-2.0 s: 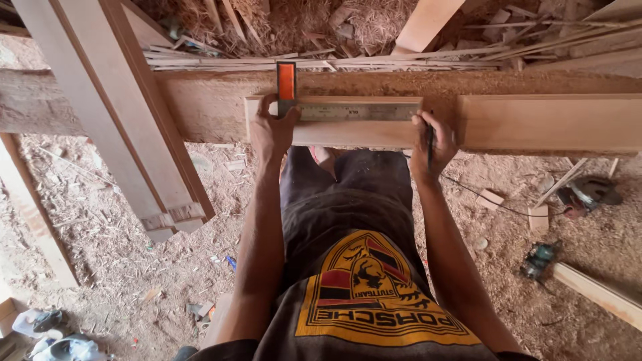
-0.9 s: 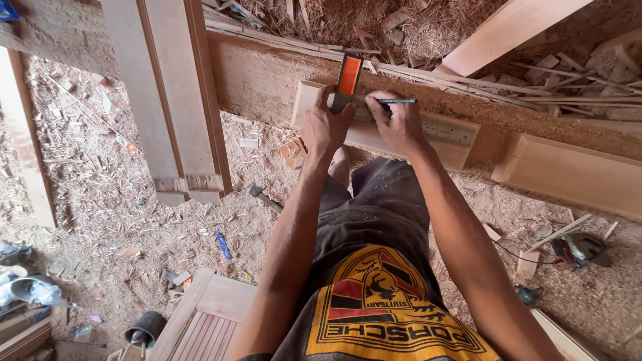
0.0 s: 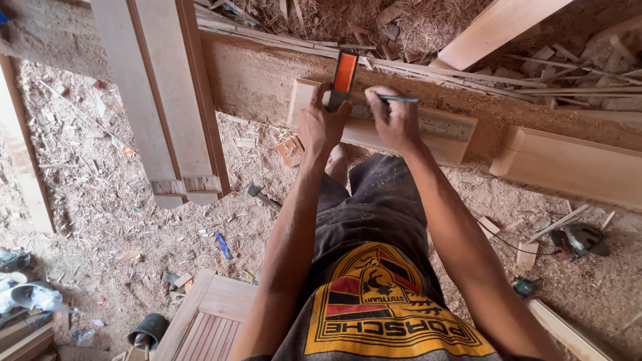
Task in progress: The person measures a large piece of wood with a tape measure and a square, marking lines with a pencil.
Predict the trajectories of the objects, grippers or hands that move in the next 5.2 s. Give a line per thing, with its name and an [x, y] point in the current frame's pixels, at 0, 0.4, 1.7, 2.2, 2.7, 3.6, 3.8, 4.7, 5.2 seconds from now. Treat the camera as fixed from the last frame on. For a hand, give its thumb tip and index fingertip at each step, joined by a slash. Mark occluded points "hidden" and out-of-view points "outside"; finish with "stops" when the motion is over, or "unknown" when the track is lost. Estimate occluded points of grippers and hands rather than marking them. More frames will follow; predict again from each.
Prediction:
try square with orange handle: [361, 110] [351, 128] [264, 86] [271, 75] [265, 68] stops
dark pencil: [397, 98] [396, 95] [432, 134] [378, 117] [378, 113] hidden hidden hidden outside
left hand: [349, 102]/[332, 85] [325, 128]/[319, 116] [246, 116]/[245, 109] [265, 99]/[267, 103] [260, 118]/[275, 122] [352, 225]/[349, 220] [375, 250]/[371, 246] [510, 271]/[501, 267] [494, 282]/[487, 276]
right hand: [371, 93]/[368, 93] [367, 95]/[366, 94] [411, 118]/[402, 120] [356, 100]/[358, 96] [360, 104]/[358, 99] [377, 294]/[378, 295] [390, 317]/[382, 312] [533, 352]/[530, 346] outside

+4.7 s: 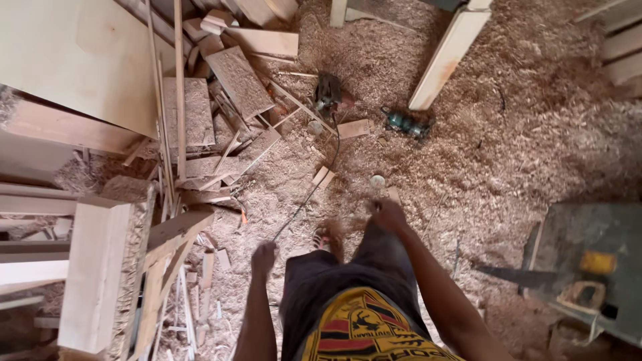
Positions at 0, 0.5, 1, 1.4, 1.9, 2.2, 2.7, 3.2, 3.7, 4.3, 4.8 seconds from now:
red and black tape measure: hidden hidden hidden hidden [320, 170] [300, 239] [240, 299] [112, 336] [89, 340] outside outside
left hand: [273, 237]/[277, 239] [310, 228]/[309, 232] [349, 211]/[347, 216] [353, 188]/[356, 195] [326, 182]/[317, 180] [297, 245]/[305, 246] [248, 330]/[249, 333] outside outside outside outside
right hand: [362, 202]/[365, 197] outside/[420, 5] outside outside [309, 167]/[306, 175] [306, 254]/[299, 255] [247, 311]/[247, 301] [131, 333]/[140, 321] [88, 359]/[97, 341] outside outside

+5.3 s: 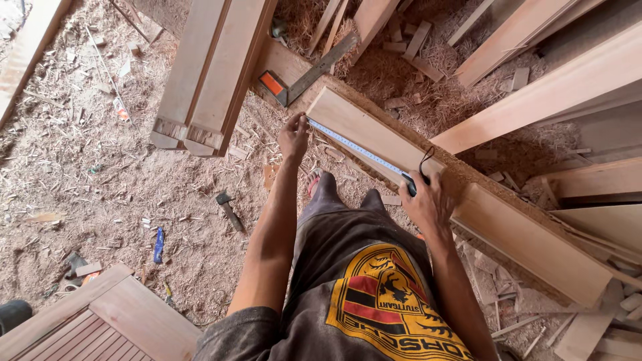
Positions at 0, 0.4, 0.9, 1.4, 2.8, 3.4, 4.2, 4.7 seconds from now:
red and black tape measure: [410, 186] [415, 187] [429, 197] [433, 197] [436, 190] [437, 189] [439, 189] [412, 197]
left hand: [304, 112]/[304, 106] [307, 115]/[302, 106] [319, 189]/[314, 194] [326, 208]/[326, 203] [326, 221]/[320, 203] [327, 220]/[320, 203] [326, 219]/[322, 208] [398, 188]/[408, 187]
right hand: [405, 184]/[412, 173] [408, 187]/[416, 175] [422, 195]/[430, 183] [426, 195]/[433, 185] [428, 191]/[433, 179] [429, 190]/[434, 178] [429, 190]/[434, 179] [409, 201]/[408, 194]

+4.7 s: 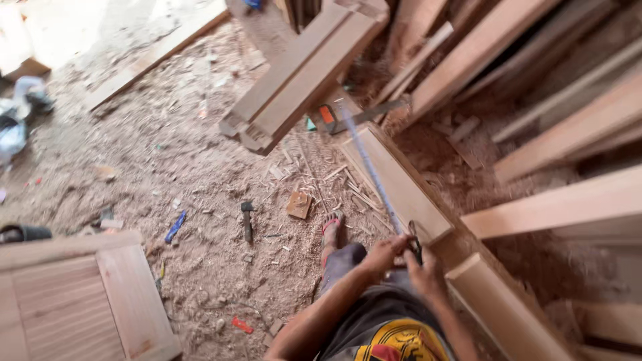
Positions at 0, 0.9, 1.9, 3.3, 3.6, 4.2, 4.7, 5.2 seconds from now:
dark pencil: hidden hidden [467, 261] [465, 242] stops
red and black tape measure: [413, 249] [346, 218] [350, 143] [361, 130] [362, 130] [353, 117] stops
left hand: [402, 235]/[413, 240] [359, 225]/[359, 226] [359, 149]/[356, 152] [368, 134]/[364, 136] [368, 133]/[364, 136] [362, 120]/[361, 123] [361, 122]/[360, 124] [358, 124]/[358, 125]
right hand: [409, 250]/[411, 246] [484, 259]/[480, 260] [458, 245]/[452, 251] [458, 230]/[450, 247] stops

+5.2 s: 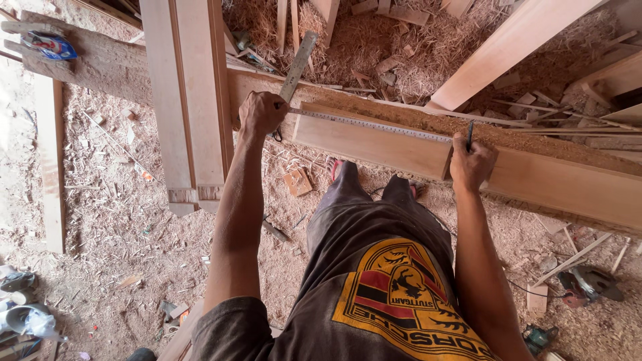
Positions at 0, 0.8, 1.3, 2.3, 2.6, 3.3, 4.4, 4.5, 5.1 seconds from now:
dark pencil: [469, 135] [469, 135] [471, 135] [472, 133] [473, 133] [479, 138] [455, 187] [462, 188] [464, 178]
red and black tape measure: [276, 106] [275, 105] [276, 104] [276, 102] [276, 101] [297, 127] [381, 221] [387, 224] [364, 205]
left hand: [287, 103]/[287, 102] [286, 102]/[286, 102] [286, 101]/[287, 100] [286, 100]/[287, 101] [287, 99]/[287, 98] [309, 120]/[311, 126] [383, 212]/[387, 211] [384, 214]/[391, 214] [345, 191]/[362, 189]
right hand: [456, 128]/[456, 148] [454, 130]/[456, 151] [454, 125]/[461, 148] [457, 124]/[461, 149] [458, 123]/[461, 148] [463, 132]/[457, 146] [445, 190]/[445, 189] [451, 192]/[452, 192] [453, 182]/[450, 177]

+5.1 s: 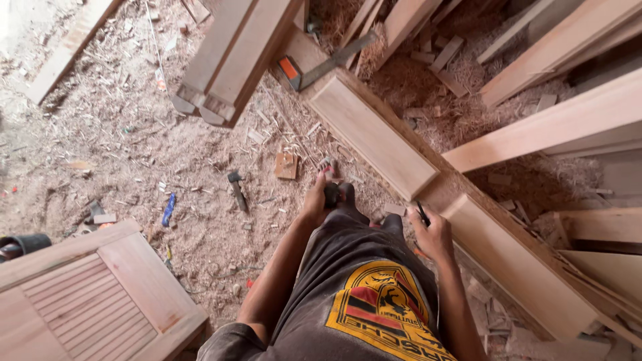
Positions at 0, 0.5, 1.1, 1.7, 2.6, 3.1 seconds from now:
try square with orange handle: [325, 66] [325, 66] [332, 74] [302, 64] [406, 218] [439, 233]
dark pencil: [422, 214] [387, 159] [369, 153] [381, 193] [537, 281] [530, 284]
red and black tape measure: [331, 195] [288, 52] stops
bevelled wooden panel: [520, 267] [520, 267] [520, 267] [520, 267] [501, 246] [491, 242]
left hand: [323, 173]/[337, 180] [300, 56]/[288, 27] [296, 94]/[306, 82] [288, 87]/[307, 80] [403, 253]/[407, 255] [432, 271]/[418, 254]
right hand: [412, 211]/[412, 209] [377, 154]/[379, 160] [359, 146]/[364, 153] [375, 188]/[379, 188] [510, 299]/[549, 265] [504, 293]/[540, 260]

